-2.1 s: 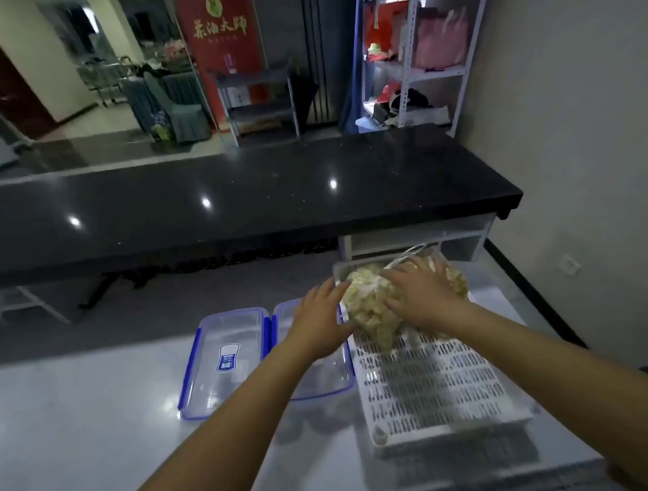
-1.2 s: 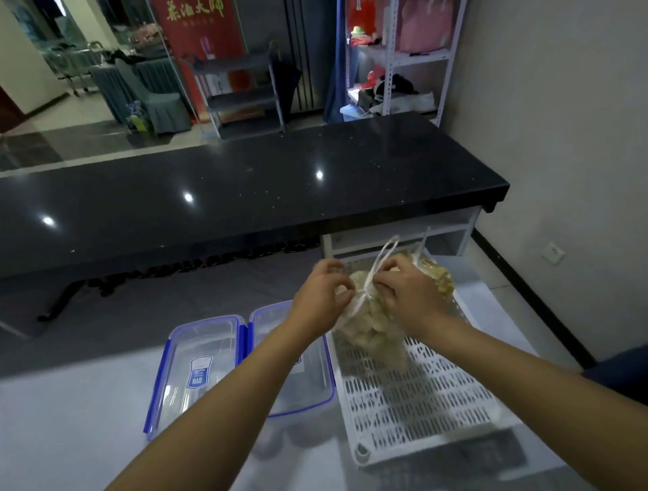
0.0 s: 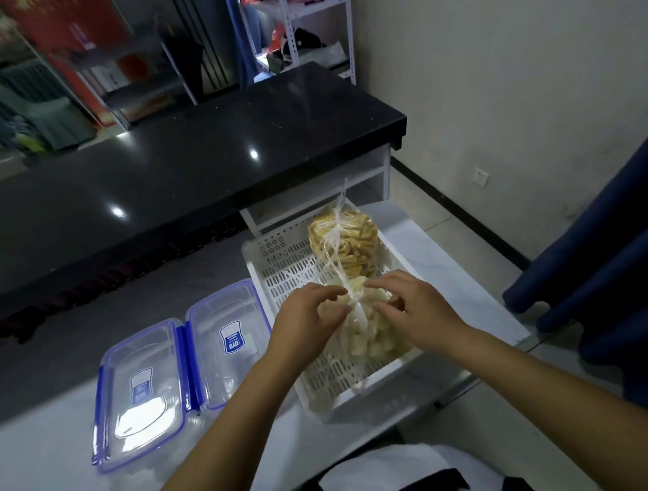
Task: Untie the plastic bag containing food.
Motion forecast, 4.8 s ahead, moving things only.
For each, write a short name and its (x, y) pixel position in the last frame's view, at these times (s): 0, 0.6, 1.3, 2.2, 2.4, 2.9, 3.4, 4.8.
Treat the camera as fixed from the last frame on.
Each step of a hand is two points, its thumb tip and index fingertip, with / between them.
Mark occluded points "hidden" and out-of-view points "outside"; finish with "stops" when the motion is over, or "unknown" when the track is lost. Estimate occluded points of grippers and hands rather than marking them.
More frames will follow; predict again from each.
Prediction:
clear plastic bag for white food chunks: (364, 326) (358, 335) (369, 317) (371, 314) (371, 309) (374, 301) (365, 298) (376, 307)
white food chunks: (366, 329) (358, 340) (369, 322) (372, 321) (373, 318) (376, 314) (364, 302) (376, 318)
left hand: (349, 304)/(349, 290) (342, 312)/(347, 307) (312, 323)/(316, 318) (306, 288)/(305, 265) (288, 278)/(297, 270) (296, 253)/(310, 229) (266, 288)/(281, 237) (287, 273)/(293, 256)
right hand: (371, 299)/(361, 281) (359, 307)/(357, 306) (403, 291)/(398, 292) (409, 290)/(418, 288) (427, 262)/(421, 263) (419, 181)/(407, 179) (477, 166)/(409, 188) (443, 203)/(420, 200)

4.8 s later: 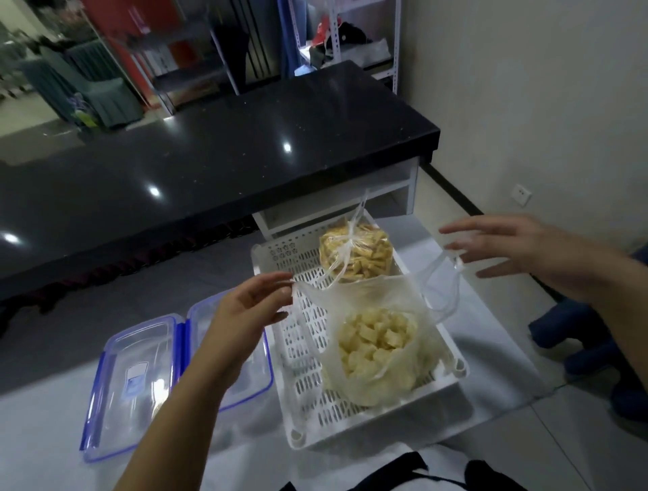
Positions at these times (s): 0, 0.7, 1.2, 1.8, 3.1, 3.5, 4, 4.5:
clear plastic bag of yellow food strips: (355, 251) (353, 255) (332, 264) (322, 278) (329, 253) (326, 246) (325, 240) (326, 246)
left hand: (285, 292)/(293, 274) (347, 239)/(343, 239) (294, 258)/(295, 258) (310, 260)/(310, 240) (281, 221)/(274, 203) (248, 185)/(260, 173) (221, 157)/(235, 140) (230, 167)/(257, 163)
right hand: (463, 240)/(440, 229) (354, 235)/(355, 241) (340, 236)/(342, 235) (319, 269)/(317, 260) (327, 208)/(335, 208) (369, 156)/(372, 159) (392, 120)/(366, 114) (392, 105)/(360, 135)

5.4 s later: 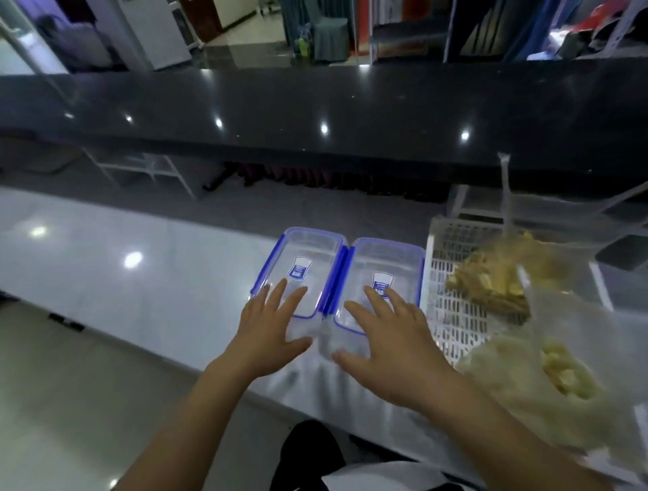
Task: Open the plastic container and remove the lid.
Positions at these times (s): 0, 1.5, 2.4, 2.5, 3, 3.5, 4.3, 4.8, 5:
clear container with blue latches: (300, 279) (218, 292) (234, 303) (233, 303) (249, 303) stops
clear lid with blue rim: (300, 269) (209, 281) (212, 288) (207, 286) (214, 281) (127, 254) (102, 256) stops
left hand: (313, 337)/(300, 284) (192, 288)/(204, 271) (183, 311)/(191, 271) (183, 341)/(195, 280) (191, 339)/(198, 279) (103, 306)/(109, 255) (75, 291)/(92, 251) (75, 274)/(97, 238) (125, 283)/(158, 260)
right hand: (332, 345)/(343, 294) (240, 309)/(256, 294) (237, 329)/(265, 300) (207, 351)/(245, 301) (210, 344)/(237, 294) (121, 308)/(138, 258) (75, 289)/(106, 259) (86, 273)/(114, 240) (158, 277)/(200, 264)

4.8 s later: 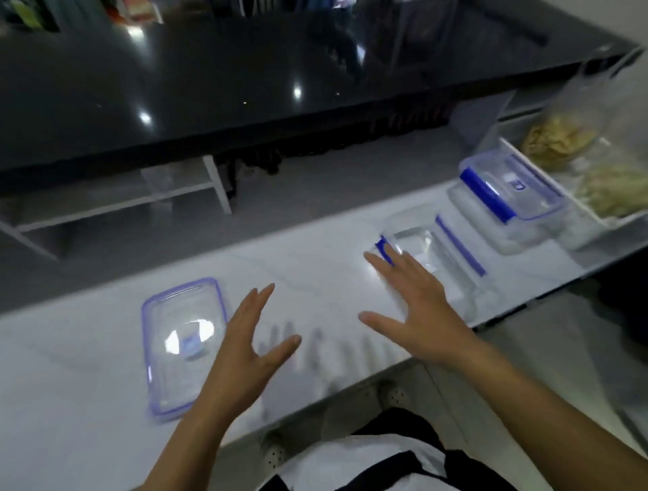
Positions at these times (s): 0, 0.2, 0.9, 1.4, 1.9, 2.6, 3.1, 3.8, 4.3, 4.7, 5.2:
clear container with blue latches: (433, 258) (433, 258) (390, 258) (354, 253) stops
clear container with blue latches: (511, 197) (511, 197) (511, 197) (511, 197) (511, 197) (493, 276) (484, 270) (474, 223) (465, 212) stops
clear lid with blue rim: (515, 184) (515, 184) (515, 184) (515, 184) (515, 184) (496, 267) (488, 261) (478, 212) (477, 185) (353, 249) (192, 335)
left hand: (304, 339)/(279, 283) (399, 291)/(371, 260) (381, 257)/(363, 261) (354, 255)/(330, 248) (515, 237)/(478, 214) (481, 274)/(461, 259) (461, 270)/(450, 258) (501, 257)/(470, 213) (499, 237)/(473, 185) (378, 334)/(332, 269) (199, 413)/(154, 348)
right hand: (365, 309)/(374, 248) (483, 241)/(474, 216) (464, 219)/(447, 221) (462, 217)/(442, 205) (509, 235)/(516, 196) (549, 270)/(537, 242) (550, 256)/(538, 239) (520, 256)/(509, 210) (524, 232)/(521, 179) (417, 306)/(395, 241) (228, 389)/(219, 331)

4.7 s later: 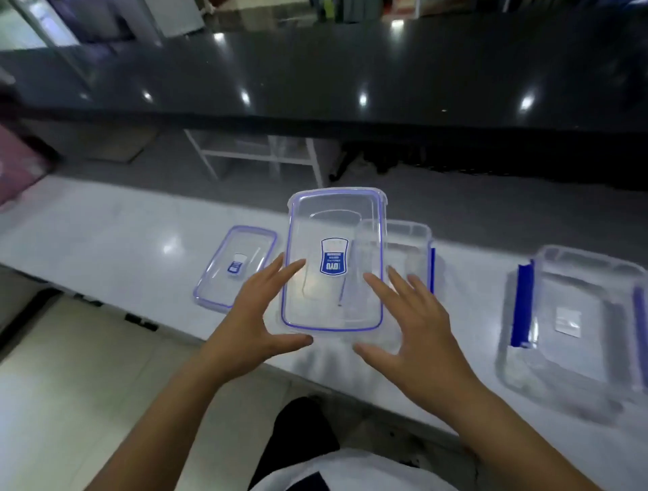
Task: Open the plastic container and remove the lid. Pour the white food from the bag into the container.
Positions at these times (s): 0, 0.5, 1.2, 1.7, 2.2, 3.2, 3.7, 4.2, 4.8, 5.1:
clear lid with blue rim: (334, 258) (223, 259) (231, 263) (245, 259) stops
left hand: (308, 341)/(298, 261) (203, 309)/(206, 253) (206, 304)/(216, 257) (235, 307)/(260, 254) outside/(603, 473) outside unknown
right hand: (348, 342)/(363, 270) (223, 307)/(244, 268) (226, 308)/(246, 269) (265, 328)/(297, 292) outside unknown

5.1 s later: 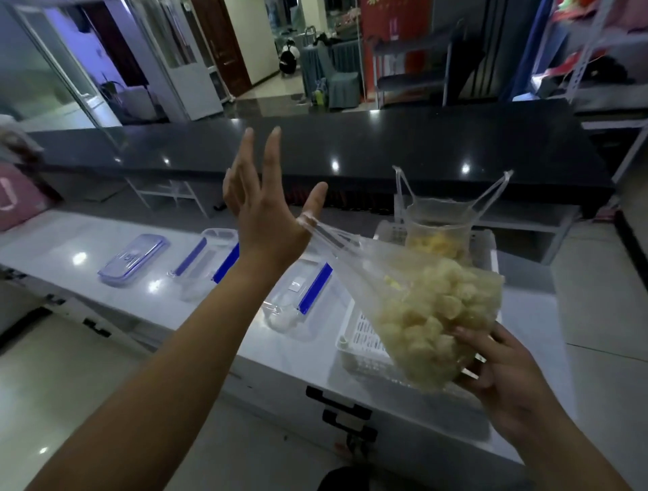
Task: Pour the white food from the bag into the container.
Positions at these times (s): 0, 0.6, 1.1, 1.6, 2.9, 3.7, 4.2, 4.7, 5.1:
clear plastic bag for white food chunks: (425, 309) (394, 281) (399, 278) (400, 277) (379, 277) (385, 275) (385, 272) (378, 255) (355, 273)
white food chunks: (435, 317) (382, 273) (364, 261) (360, 253) (318, 260) (290, 264) (270, 271) stops
left hand: (323, 182)/(275, 132) (267, 219)/(241, 196) (275, 235)/(261, 216) (284, 245)/(277, 226) (275, 251)/(276, 239) (275, 243)/(280, 229) (273, 246)/(279, 233) (274, 250)/(277, 236) (274, 267)/(275, 244)
right hand: (456, 335)/(449, 315) (367, 274)/(376, 254) (336, 257)/(337, 235) (329, 246)/(323, 218) (325, 229)/(328, 209) (339, 233)/(348, 215) (334, 231)/(340, 212) (320, 212)/(331, 190) (285, 222)/(292, 201)

